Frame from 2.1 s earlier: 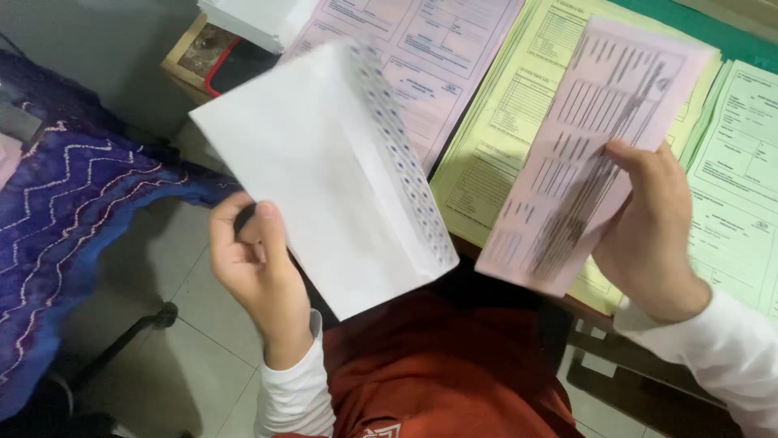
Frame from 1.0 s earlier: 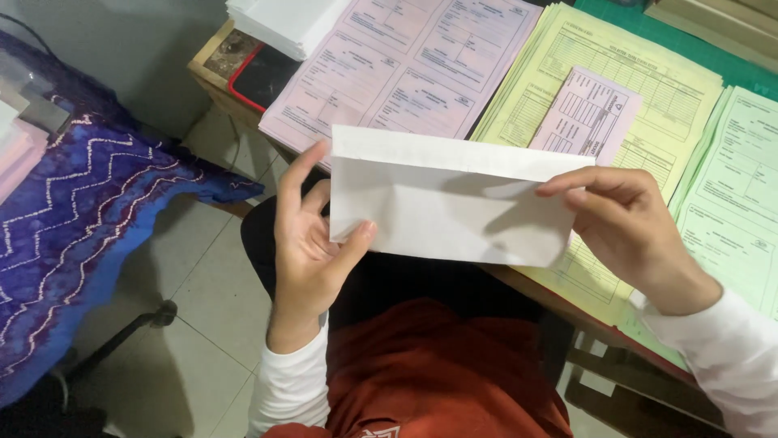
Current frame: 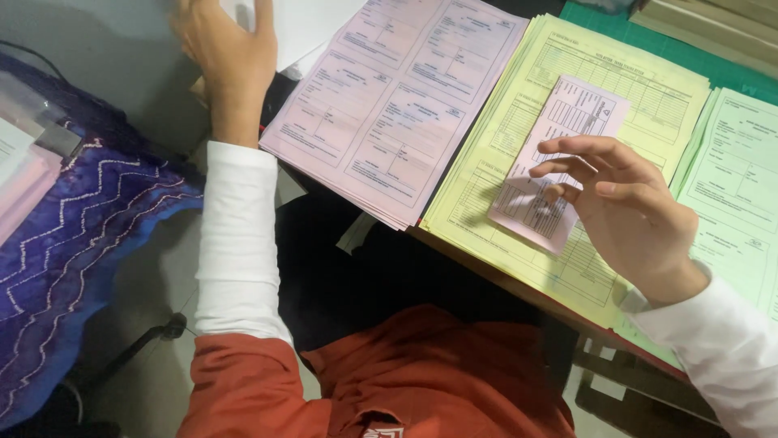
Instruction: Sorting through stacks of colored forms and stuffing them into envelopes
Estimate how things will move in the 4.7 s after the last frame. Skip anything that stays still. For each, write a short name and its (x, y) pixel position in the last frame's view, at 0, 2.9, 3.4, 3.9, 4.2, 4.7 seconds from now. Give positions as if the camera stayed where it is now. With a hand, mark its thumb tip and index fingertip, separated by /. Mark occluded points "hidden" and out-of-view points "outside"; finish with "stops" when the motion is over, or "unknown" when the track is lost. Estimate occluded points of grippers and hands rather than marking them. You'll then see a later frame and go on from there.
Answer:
white envelope: (298, 24) hidden hidden (274, 41) stops
creased pink form: (559, 161) (559, 161) (559, 161) (559, 161) (572, 158) (546, 95)
right hand: (601, 188)/(563, 149) (532, 191)/(520, 180) (530, 190)/(517, 180) (537, 191)/(524, 182) (596, 166)/(607, 150) (661, 143)/(691, 116)

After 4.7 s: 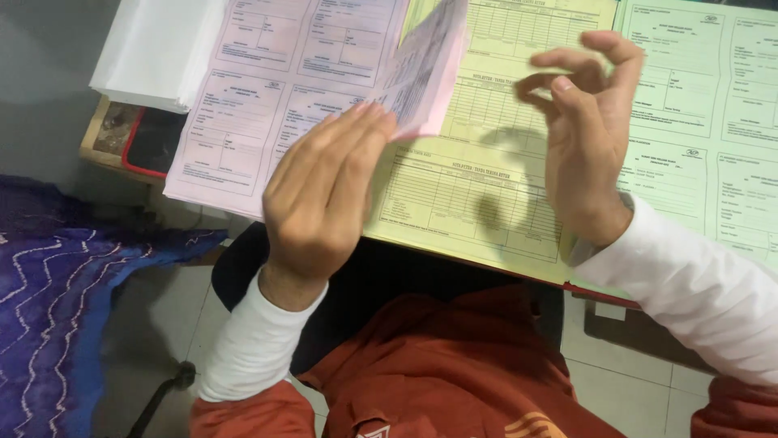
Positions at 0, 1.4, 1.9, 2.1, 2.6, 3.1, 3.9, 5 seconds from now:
creased pink form: (419, 71) (433, 157) (404, 153) (366, 149) (342, 132) (446, 138) (441, 141) (431, 151)
left hand: (398, 140)/(389, 129) (393, 227)/(379, 220) (325, 228)/(309, 222) (232, 223)/(189, 211) (154, 186)/(99, 173) (508, 276)/(479, 217) (511, 310)/(503, 240) (477, 298)/(425, 226)
right hand: (555, 86)/(579, 48) (482, 132)/(472, 117) (488, 120)/(473, 129) (498, 101)/(493, 111) (479, 122)/(488, 133) (583, 140)/(590, 145) (522, 137)/(529, 130) (437, 193)/(419, 183)

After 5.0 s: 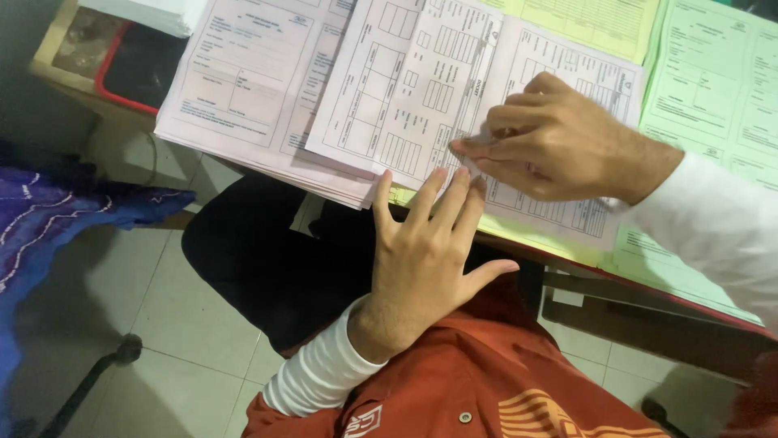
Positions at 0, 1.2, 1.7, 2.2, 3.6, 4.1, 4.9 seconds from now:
creased pink form: (480, 112) (486, 135) (489, 117) (487, 111) (462, 112) (379, 101) (333, 35)
left hand: (522, 267)/(475, 188) (473, 235)/(393, 164) (468, 231)/(393, 153) (458, 223)/(394, 153) (357, 179)/(362, 181) (381, 246)/(388, 240) (239, 133)/(142, 124)
right hand: (485, 156)/(464, 144) (423, 132)/(392, 122) (425, 32)/(437, 29) (445, 10)/outside (483, 233)/(461, 164) (494, 62)/(494, 58) (381, 55)/(363, 1)

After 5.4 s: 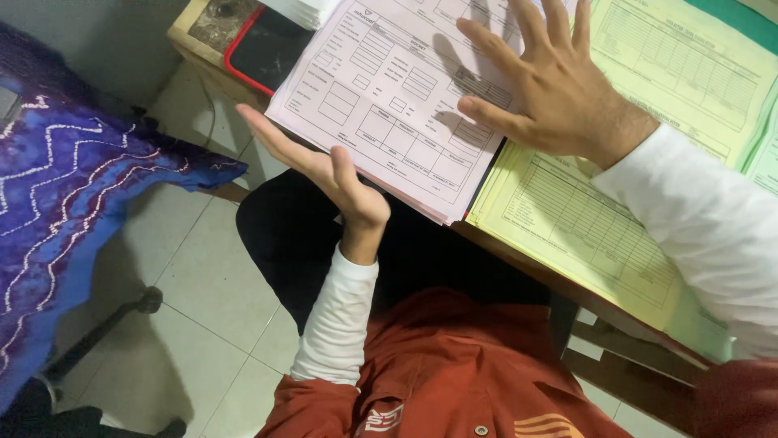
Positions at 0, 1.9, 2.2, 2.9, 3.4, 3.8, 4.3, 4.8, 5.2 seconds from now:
white envelope: hidden hidden hidden (501, 227) (519, 226) (571, 239) (556, 249) (567, 266) (552, 258)
left hand: (334, 151)/(245, 117) (590, 280)/(592, 258) (643, 350)/(622, 260) (468, 272)/(443, 214) (486, 277)/(458, 221) (510, 309)/(499, 259) (484, 295)/(472, 235) (490, 301)/(479, 234) (475, 279)/(481, 275)

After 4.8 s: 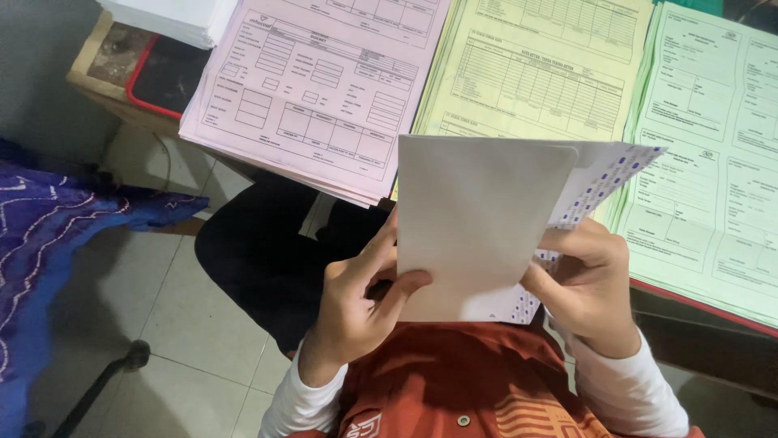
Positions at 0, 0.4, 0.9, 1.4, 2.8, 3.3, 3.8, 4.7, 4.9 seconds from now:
white envelope: (486, 225) (467, 220) (371, 180) (388, 168) hidden hidden (164, 1) stops
creased green form: hidden (546, 195) (631, 139) (602, 136) (602, 136) (602, 136) (602, 136) (593, 172) (505, 205)
left hand: (425, 274)/(398, 212) (398, 254)/(410, 251) (329, 233)/(327, 214) (370, 248)/(342, 207) unknown
right hand: (515, 257)/(510, 237) (514, 241)/(525, 252) (631, 183)/(663, 179) (559, 216)/(620, 131) (559, 219)/(559, 158) (581, 218)/(589, 159) (534, 249)/(546, 183) (620, 253)/(598, 272) (524, 329)/(506, 321)

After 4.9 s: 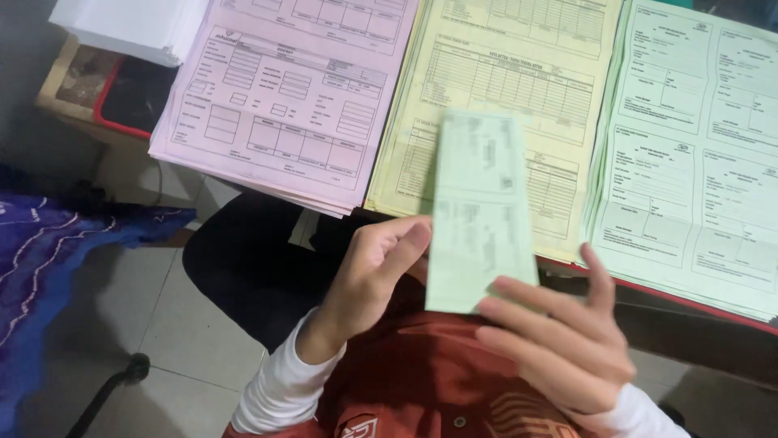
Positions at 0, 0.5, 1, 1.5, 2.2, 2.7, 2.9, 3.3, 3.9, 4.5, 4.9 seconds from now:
creased green form: (481, 209) (491, 229) (499, 218) (474, 241) (471, 193) (475, 120) (475, 126) (473, 120) (477, 124) (471, 120) (479, 124)
left hand: (433, 236)/(452, 246) (426, 295)/(415, 287) (402, 293)/(392, 294) (401, 321)/(420, 237) (314, 222)/(299, 198) (388, 111)/(372, 60) (550, 244)/(517, 210) (537, 266)/(515, 232) (535, 294)/(517, 240) (492, 265)/(457, 190) (492, 267)/(458, 193)
right hand: (497, 337)/(480, 329) (465, 279)/(502, 263) (497, 261)/(507, 260) (543, 253)/(562, 233) (647, 205)/(650, 188) (626, 167)/(624, 154) (629, 165)/(631, 153) (548, 202)/(519, 183) (568, 68)/(573, 74) (503, 147)/(473, 123) (494, 82)/(490, 71)

